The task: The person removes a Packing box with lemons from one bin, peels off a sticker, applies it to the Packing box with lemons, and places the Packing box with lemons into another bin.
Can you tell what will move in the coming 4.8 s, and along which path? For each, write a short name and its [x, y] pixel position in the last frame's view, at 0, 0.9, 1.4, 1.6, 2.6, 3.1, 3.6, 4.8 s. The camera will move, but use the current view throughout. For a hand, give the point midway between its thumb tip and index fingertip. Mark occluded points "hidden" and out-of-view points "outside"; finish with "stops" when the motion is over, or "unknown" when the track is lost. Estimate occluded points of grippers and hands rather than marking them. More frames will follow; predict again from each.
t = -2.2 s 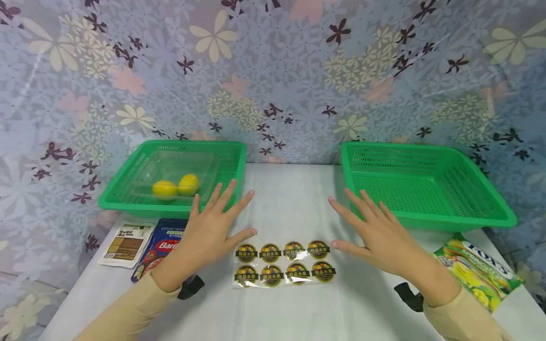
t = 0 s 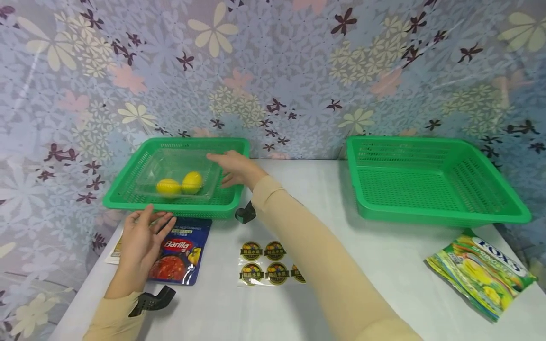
clear plastic box with two lemons: [178, 174] [178, 172] [183, 173] [180, 166] [209, 148] [256, 145] [290, 157] [290, 186]
right hand: [224, 155] [221, 160] [217, 166] [218, 162] [254, 142] [302, 142] [330, 153] [325, 180]

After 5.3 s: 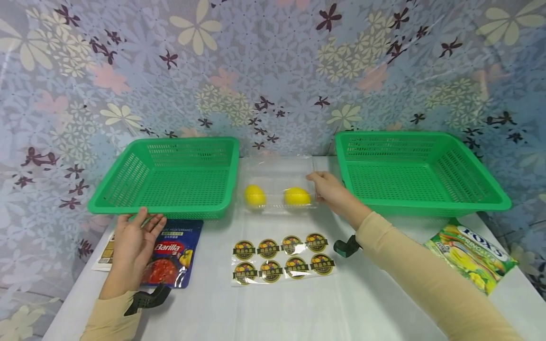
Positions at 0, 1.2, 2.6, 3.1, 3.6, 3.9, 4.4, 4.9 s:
left hand: [150, 205] [149, 203] [220, 233] [231, 242] [234, 246] [237, 247] [243, 250] [245, 249]
right hand: [315, 175] [327, 171] [330, 205] [326, 203] [314, 208] [286, 239] [268, 252] [263, 255]

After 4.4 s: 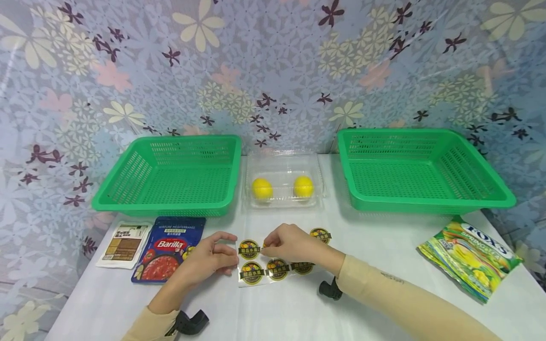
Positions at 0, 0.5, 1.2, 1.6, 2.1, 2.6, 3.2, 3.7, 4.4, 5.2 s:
round gold and black sticker: [248, 249] [249, 250] [249, 249] [249, 249] [248, 250] [248, 247] [248, 247] [248, 248] [258, 232] [273, 204]
left hand: [246, 247] [247, 246] [248, 252] [248, 255] [247, 255] [247, 254] [247, 253] [246, 254] [242, 252] [264, 208]
right hand: [270, 249] [265, 252] [268, 252] [269, 251] [268, 249] [266, 249] [266, 248] [267, 248] [276, 234] [293, 207]

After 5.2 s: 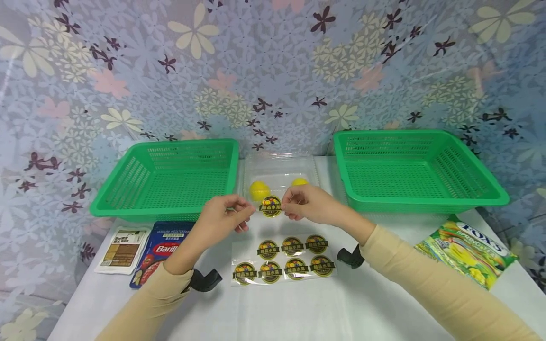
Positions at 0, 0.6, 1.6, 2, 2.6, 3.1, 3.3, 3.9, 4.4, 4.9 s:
round gold and black sticker: [270, 207] [279, 191] [281, 170] stops
left hand: [261, 211] [278, 191] [279, 172] [278, 174] [279, 175] [277, 176] [277, 175] [265, 182] [259, 213] [250, 208]
right hand: [290, 209] [297, 193] [296, 173] [298, 175] [297, 175] [294, 173] [293, 173] [303, 175] [336, 178] [375, 189]

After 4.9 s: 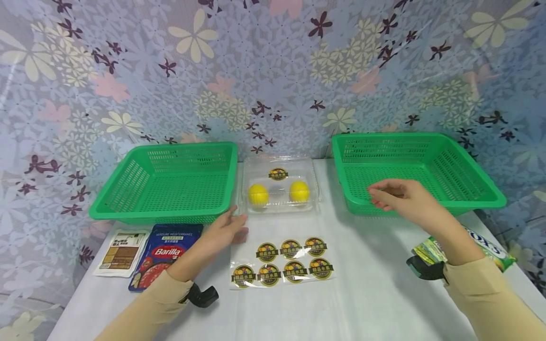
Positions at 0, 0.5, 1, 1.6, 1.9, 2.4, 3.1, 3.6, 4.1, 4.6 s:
clear plastic box with two lemons: [279, 184] [279, 184] [280, 184] [284, 184] [287, 185] [291, 183] [297, 172] [307, 155] [341, 147] [378, 148]
round gold and black sticker: [278, 174] [278, 174] [279, 174] [282, 173] [287, 176] [292, 174] [296, 162] [306, 143] [341, 135] [377, 136]
left hand: [249, 211] [249, 197] [255, 194] [259, 195] [260, 196] [263, 193] [263, 181] [269, 159] [301, 147] [330, 143]
right hand: [374, 191] [392, 203] [398, 207] stops

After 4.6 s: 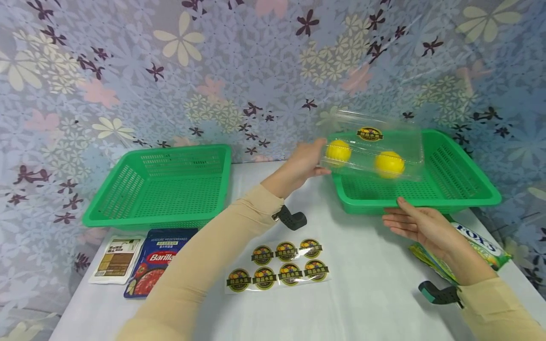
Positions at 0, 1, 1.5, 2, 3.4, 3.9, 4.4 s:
clear plastic box with two lemons: [371, 146] [401, 164] [399, 166] [397, 168] [399, 172] stops
round gold and black sticker: [369, 134] [402, 151] [401, 157] [398, 162] [399, 165] stops
left hand: [323, 142] [357, 149] [363, 152] [366, 163] [369, 171] [370, 171] [370, 166]

